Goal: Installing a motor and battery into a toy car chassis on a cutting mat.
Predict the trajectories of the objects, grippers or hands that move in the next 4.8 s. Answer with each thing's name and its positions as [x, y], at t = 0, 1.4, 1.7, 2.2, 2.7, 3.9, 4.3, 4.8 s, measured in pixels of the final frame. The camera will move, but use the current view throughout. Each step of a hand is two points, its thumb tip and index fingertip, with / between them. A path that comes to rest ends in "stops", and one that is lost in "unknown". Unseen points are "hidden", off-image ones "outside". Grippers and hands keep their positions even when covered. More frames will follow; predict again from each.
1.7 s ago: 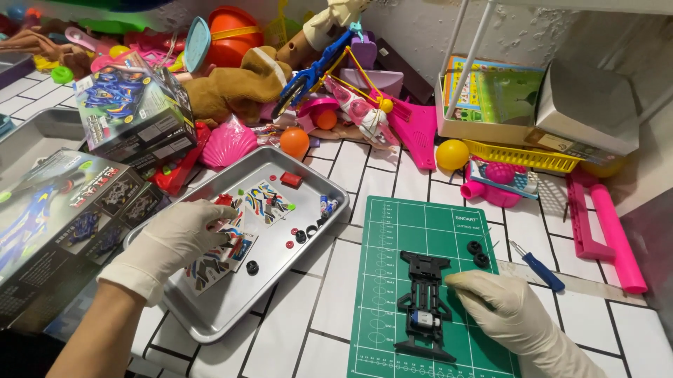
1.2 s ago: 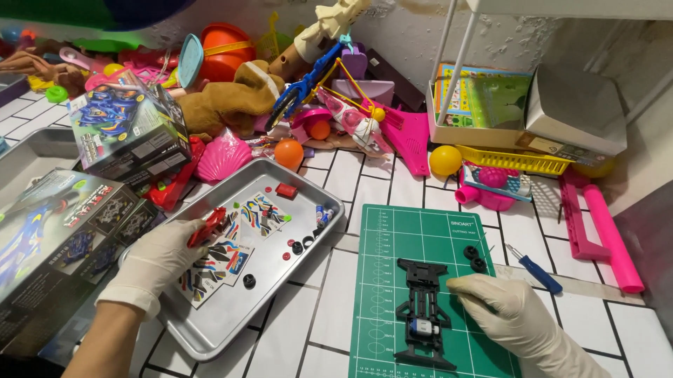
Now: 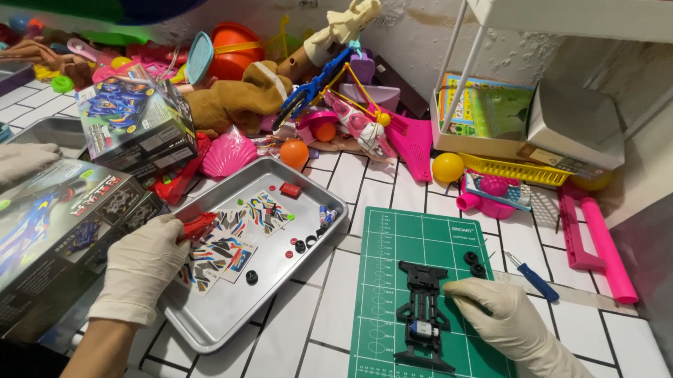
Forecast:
left hand: [185, 243]/[178, 233] [271, 230]/[278, 221] [278, 227]/[281, 222] [273, 226]/[278, 224] [232, 208]/[237, 202] [283, 256]/[296, 257] [282, 246]/[291, 238] [266, 238]/[269, 235]
right hand: [454, 297]/[444, 291] [449, 296]/[442, 290] [450, 296]/[442, 290] [450, 295]/[442, 289] [451, 295]/[442, 289] [451, 294]/[442, 289] [460, 286]/[450, 283] [507, 261]/[509, 250]

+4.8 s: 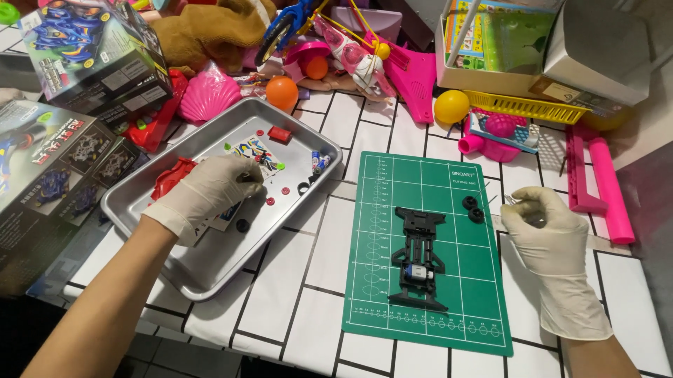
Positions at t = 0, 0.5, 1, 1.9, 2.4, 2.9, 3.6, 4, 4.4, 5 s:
black wheel with metal axle: [475, 214] [476, 214] [488, 222] hidden hidden hidden hidden hidden hidden hidden
small green gear: [280, 166] [280, 166] [324, 195] [426, 261] hidden hidden hidden [432, 285] hidden hidden
left hand: [256, 188]/[259, 185] [265, 179]/[263, 169] [280, 165]/[282, 161] [422, 261]/[433, 252] [429, 268]/[440, 273] [435, 275]/[436, 276] [430, 278]/[440, 281] [434, 261]/[431, 221] [435, 287]/[415, 212] [434, 272]/[409, 198]
right hand: [510, 208]/[513, 196] [481, 212]/[482, 202] [491, 209]/[489, 212] [471, 279]/[459, 273] [465, 288]/[450, 285] [463, 287]/[448, 284] [457, 284]/[452, 287] [457, 284]/[454, 287] [454, 285]/[450, 285] [456, 274]/[448, 272]

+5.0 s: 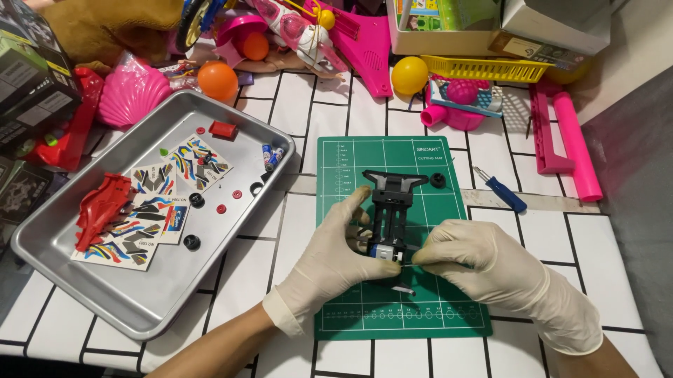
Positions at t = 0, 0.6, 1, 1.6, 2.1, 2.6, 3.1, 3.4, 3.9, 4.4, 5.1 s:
black toy car chassis with motor: [389, 229] [381, 215] [381, 215] [381, 213] stops
left hand: [398, 270]/[367, 187] [409, 252]/[392, 221] [390, 255]/[390, 208] [388, 249]/[388, 197] [386, 247]/[385, 189] [385, 250]/[381, 182] [386, 252]/[381, 183] [384, 249]/[373, 180] [386, 249]/[369, 180] [389, 251]/[384, 200] [383, 252]/[376, 197]
right hand: [424, 264]/[415, 263] [419, 248]/[410, 253] [422, 251]/[411, 252] [412, 254]/[405, 250] [413, 250]/[401, 247] [411, 253]/[405, 254] [410, 255]/[405, 252] [414, 253]/[404, 248] [411, 253]/[404, 249] [406, 253]/[404, 248] [399, 240]/[389, 246]

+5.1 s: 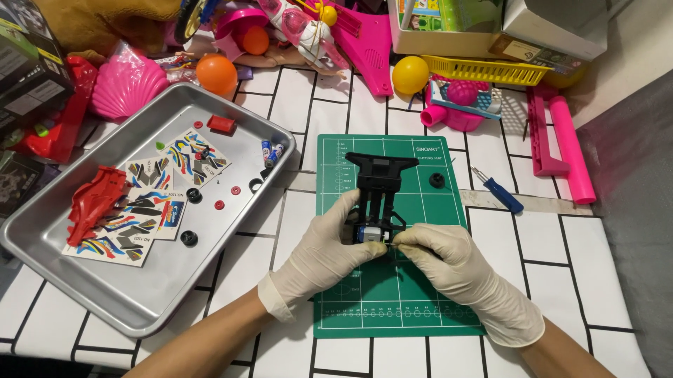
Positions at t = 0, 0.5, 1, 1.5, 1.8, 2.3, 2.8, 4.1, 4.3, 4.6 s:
black toy car chassis with motor: [376, 210] [376, 211] [377, 207] [373, 211] [376, 212] [369, 206] [367, 206] stops
black wheel with metal axle: [426, 250] [426, 250] [440, 240] [438, 248] [433, 251] [424, 238] [424, 244] [415, 239] [411, 240] [410, 235]
small green gear: [387, 243] [387, 244] [389, 242] [384, 243] [386, 245] [384, 239] [381, 238] [377, 236] stops
left hand: [385, 250]/[378, 196] [388, 254]/[379, 194] [389, 234]/[379, 193] [393, 251]/[379, 195] [394, 255]/[382, 200] [394, 248]/[379, 192] [389, 245]/[374, 191] stops
right hand: [400, 238]/[390, 245] [399, 238]/[392, 247] [405, 238]/[400, 239] [403, 243]/[397, 247] [399, 245]/[393, 249] [408, 247]/[405, 231] [408, 249]/[401, 241] [408, 250]/[403, 230] [406, 251]/[399, 229] [411, 249]/[403, 223]

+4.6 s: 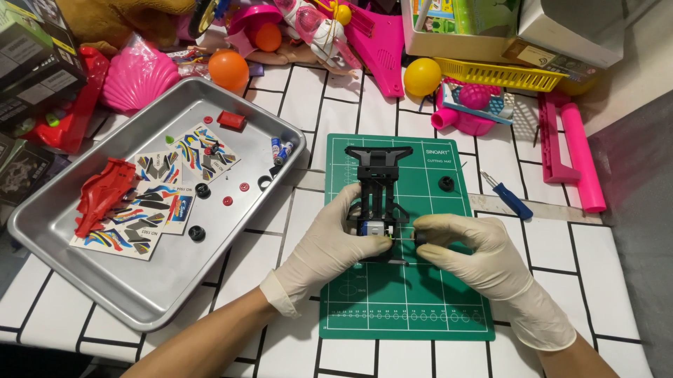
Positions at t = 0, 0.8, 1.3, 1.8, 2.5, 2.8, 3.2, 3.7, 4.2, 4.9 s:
black wheel with metal axle: [421, 237] [418, 240] [412, 244] [409, 240] [417, 239] [416, 241] [413, 243] [409, 243] stops
left hand: [401, 244]/[385, 191] [400, 243]/[385, 198] [406, 252]/[392, 203] [401, 248]/[386, 200] [400, 225]/[388, 203] [406, 229]/[392, 203] [404, 246]/[388, 203] stops
right hand: [421, 252]/[414, 225] [414, 251]/[412, 227] [409, 256]/[406, 235] [411, 253]/[409, 229] [417, 253]/[414, 228] [416, 255]/[414, 230] [413, 256]/[410, 234] [412, 256]/[408, 234] [412, 254]/[407, 234] [406, 252]/[401, 236]

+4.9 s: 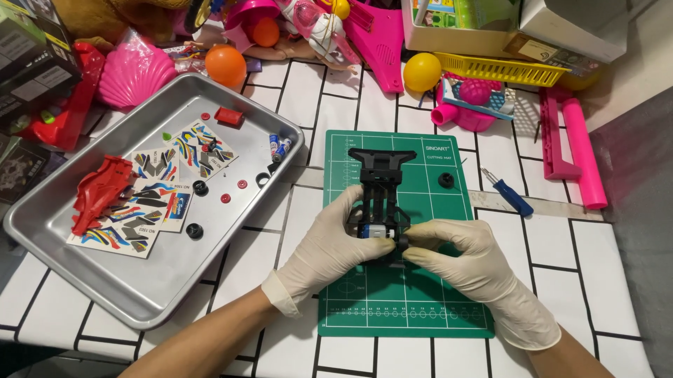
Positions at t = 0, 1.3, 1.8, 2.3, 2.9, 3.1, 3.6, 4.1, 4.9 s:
black toy car chassis with motor: [380, 207] [408, 216] [406, 212] [405, 216] [409, 220] [409, 215] [415, 213] [418, 210] [428, 200]
small black wheel: [200, 187] [200, 187] [200, 187] [200, 187] [200, 187] [200, 187] [197, 186] [194, 185] [292, 211]
left hand: [403, 247]/[390, 201] [401, 240]/[405, 198] [404, 240]/[398, 204] [398, 238]/[392, 207] [399, 236]/[395, 215] [381, 218]/[389, 195] [249, 174]/[258, 153] [203, 194]/[212, 174] [382, 226]/[383, 201]
right hand: [405, 250]/[400, 233] [422, 227]/[400, 191] [415, 232]/[407, 186] [392, 256]/[402, 194] [397, 251]/[404, 198] [400, 245]/[405, 191] [404, 243]/[408, 194] [403, 241]/[411, 202] [411, 226]/[422, 188]

